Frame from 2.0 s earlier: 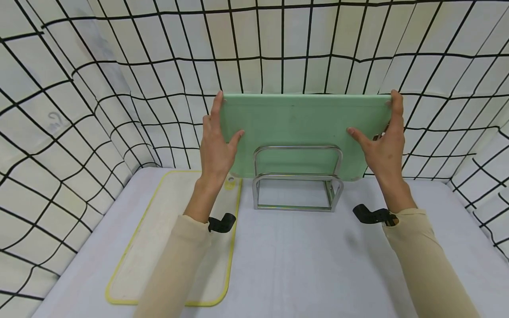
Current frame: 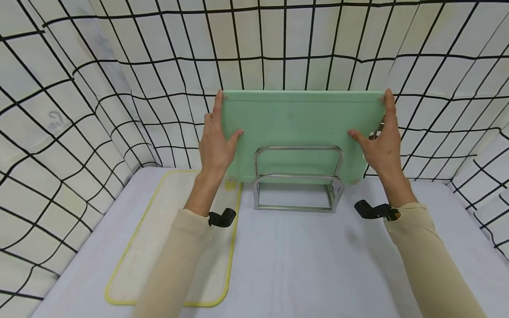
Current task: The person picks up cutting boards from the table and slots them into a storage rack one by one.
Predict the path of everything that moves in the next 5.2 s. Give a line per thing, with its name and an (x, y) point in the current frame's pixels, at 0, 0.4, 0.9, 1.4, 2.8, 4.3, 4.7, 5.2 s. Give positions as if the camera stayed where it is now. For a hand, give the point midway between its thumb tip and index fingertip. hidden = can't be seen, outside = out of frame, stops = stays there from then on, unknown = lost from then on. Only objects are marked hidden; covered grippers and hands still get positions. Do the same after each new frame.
left hand: (224, 112) (223, 112) (220, 118) (219, 130) (193, 181) (175, 202) (168, 208) (159, 213)
right hand: (358, 112) (358, 112) (359, 119) (361, 128) (305, 169) (258, 215) (249, 227) (240, 239)

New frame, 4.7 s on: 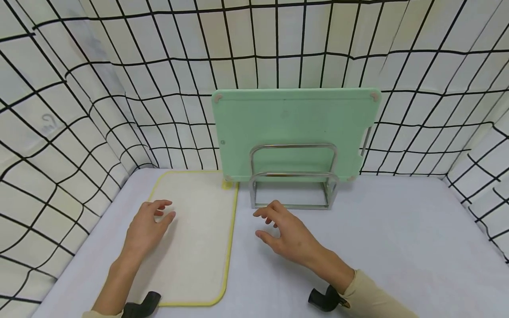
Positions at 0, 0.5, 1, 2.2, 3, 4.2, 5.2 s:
left hand: (165, 208) (156, 214) (150, 220) (138, 228) (135, 234) (124, 230) (115, 212)
right hand: (245, 226) (236, 238) (227, 245) (218, 247) (215, 259) (215, 259) (213, 256)

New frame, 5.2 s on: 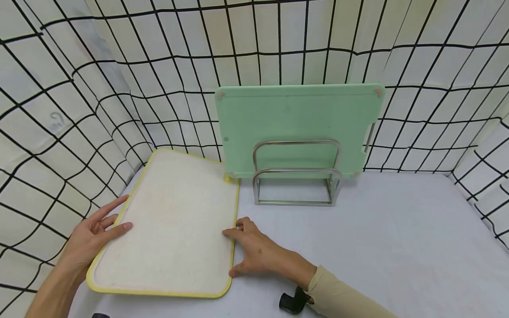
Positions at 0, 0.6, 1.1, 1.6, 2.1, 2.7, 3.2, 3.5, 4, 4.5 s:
white cutting board with yellow rim: (177, 219) (177, 219) (177, 219) (177, 219) (177, 219) (178, 212) (180, 212) (184, 208) (181, 193) (173, 184)
left hand: (122, 208) (121, 202) (120, 199) (119, 199) (117, 199) (120, 195) (128, 187) (132, 184) (137, 177) (149, 165)
right hand: (217, 251) (216, 250) (201, 254) (175, 269) (157, 281) (145, 277) (153, 272) (159, 270) (177, 257) (198, 236)

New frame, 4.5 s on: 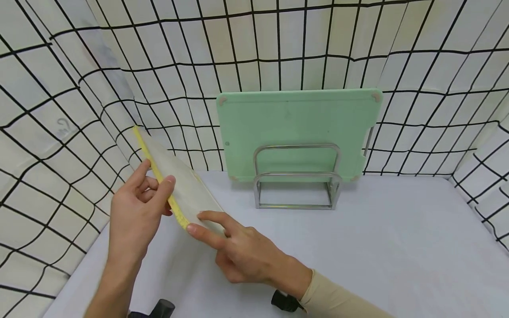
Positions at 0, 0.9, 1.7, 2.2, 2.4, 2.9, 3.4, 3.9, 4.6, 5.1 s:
white cutting board with yellow rim: (177, 184) (185, 174) (204, 177) (206, 175) (206, 174) (211, 175) (213, 177) (211, 178) (210, 179) (206, 179)
left hand: (152, 168) (173, 162) (188, 156) (195, 154) (195, 152) (192, 151) (167, 143) (151, 143) (150, 145) (147, 147)
right hand: (200, 238) (226, 220) (240, 211) (240, 201) (237, 197) (243, 192) (248, 188) (249, 187) (253, 181) (254, 176)

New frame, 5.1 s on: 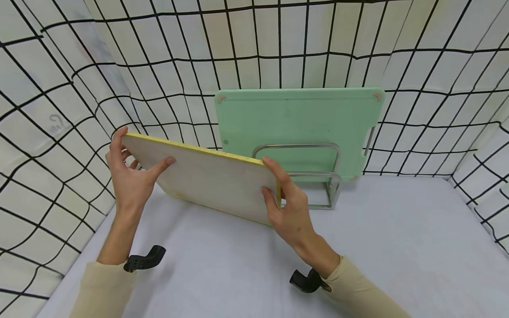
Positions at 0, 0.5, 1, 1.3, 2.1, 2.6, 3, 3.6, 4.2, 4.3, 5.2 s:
white cutting board with yellow rim: (204, 178) (203, 179) (200, 179) (195, 179) (186, 180) (177, 181) (173, 180) (171, 180) (171, 180) (170, 179) (163, 178)
left hand: (143, 145) (140, 147) (137, 146) (132, 148) (120, 149) (113, 150) (108, 150) (106, 150) (109, 153) (109, 153) (97, 151)
right hand: (254, 176) (253, 177) (250, 175) (247, 174) (238, 171) (233, 168) (229, 165) (224, 166) (226, 166) (226, 166) (219, 160)

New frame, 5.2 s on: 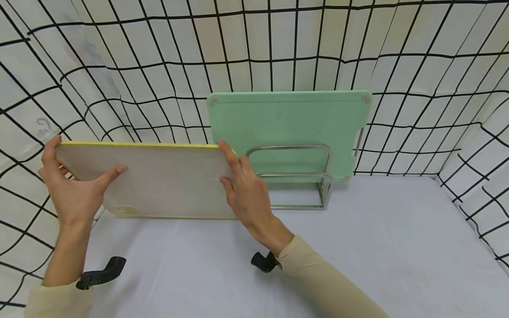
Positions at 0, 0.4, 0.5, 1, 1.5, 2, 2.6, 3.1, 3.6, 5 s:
white cutting board with yellow rim: (155, 181) (153, 177) (152, 176) (151, 172) (155, 168) (160, 164) (162, 161) (170, 158) (177, 156) (198, 155)
left hand: (86, 155) (82, 151) (81, 150) (82, 148) (85, 144) (91, 140) (94, 136) (103, 132) (108, 130) (124, 130)
right hand: (211, 162) (210, 157) (209, 155) (209, 151) (212, 146) (216, 142) (219, 137) (226, 133) (232, 132) (250, 131)

